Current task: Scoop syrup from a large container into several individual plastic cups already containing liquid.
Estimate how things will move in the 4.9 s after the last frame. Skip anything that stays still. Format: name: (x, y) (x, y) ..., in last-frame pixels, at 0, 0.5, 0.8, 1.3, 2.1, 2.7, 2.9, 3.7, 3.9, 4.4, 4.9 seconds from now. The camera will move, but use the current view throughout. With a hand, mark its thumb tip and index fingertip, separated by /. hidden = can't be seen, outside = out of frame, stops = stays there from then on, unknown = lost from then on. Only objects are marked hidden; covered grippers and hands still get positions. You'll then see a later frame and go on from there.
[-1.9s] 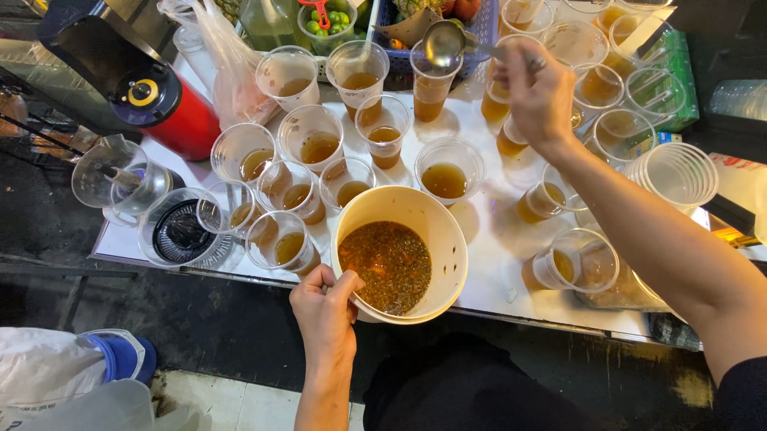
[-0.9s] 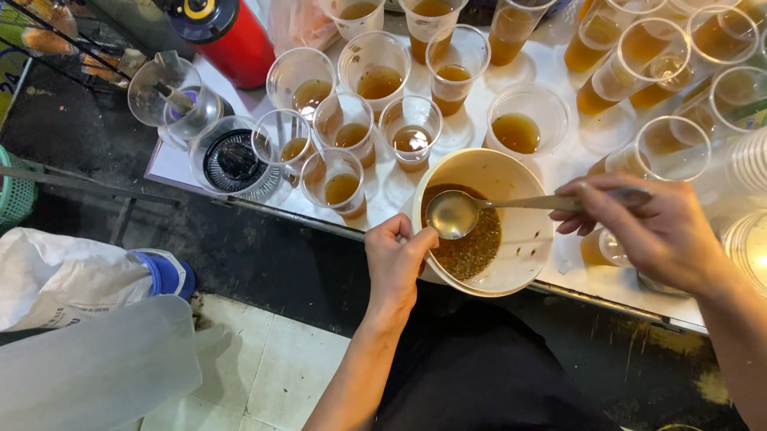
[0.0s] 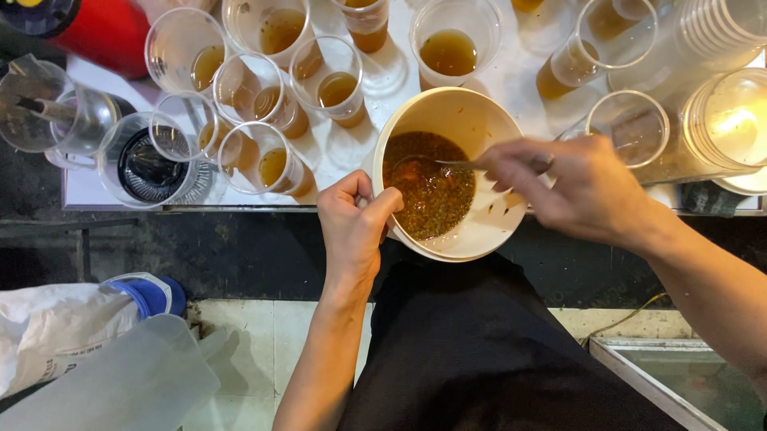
cream plastic syrup tub: (451, 175) (481, 164) (496, 162) (503, 162) (534, 143) (546, 134) (547, 131) (539, 134) (524, 139) (502, 144) (514, 144)
metal ladle: (470, 165) (541, 134) (543, 132) (556, 127) (668, 102) (693, 93) (684, 97) outside outside (747, 55) (685, 102)
left hand: (397, 195)/(371, 214) (421, 181)/(395, 198) (434, 179)/(409, 194) (439, 178)/(415, 195) (467, 159)/(439, 173) (477, 148)/(451, 164) (478, 148)/(452, 163) (473, 150)/(444, 163) (459, 152)/(434, 166) (441, 158)/(419, 171) (449, 159)/(420, 170)
right hand: (502, 175)/(489, 162) (620, 86)/(586, 99) (601, 108)/(577, 109) (621, 104)/(592, 111) outside/(766, 71) outside outside outside outside outside outside

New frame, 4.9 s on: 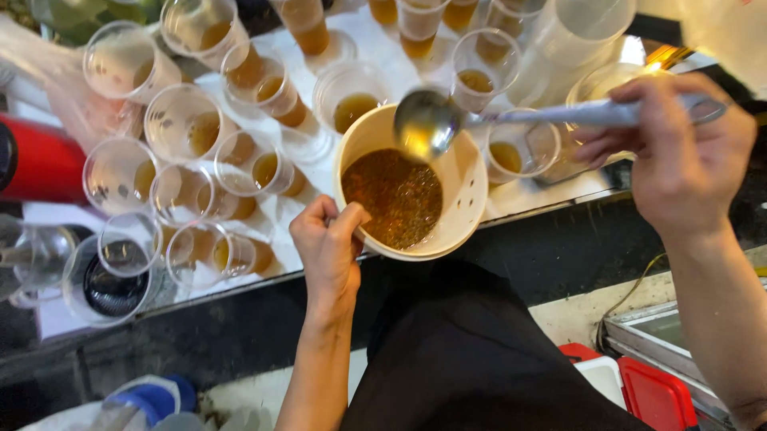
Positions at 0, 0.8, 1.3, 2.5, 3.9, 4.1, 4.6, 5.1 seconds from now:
cream plastic syrup tub: (411, 182) (414, 187) (417, 183) (412, 178) (383, 212) (376, 218) (387, 221) (398, 212)
metal ladle: (527, 116) (447, 158) (472, 150) (502, 143) (594, 187) (593, 184) (599, 157) (608, 157)
left hand: (360, 210)/(334, 229) (361, 215)/(340, 236) (364, 210)/(339, 231) (362, 204)/(339, 222) (331, 242)/(309, 261) (327, 248)/(306, 265) (338, 251)/(316, 273) (351, 239)/(338, 257)
right hand: (655, 92)/(618, 104) (492, 133)/(474, 138) (539, 101)/(515, 117) (594, 93)/(564, 114) (634, 247)/(629, 235) (629, 262)/(625, 254) (638, 256)/(636, 244) unknown

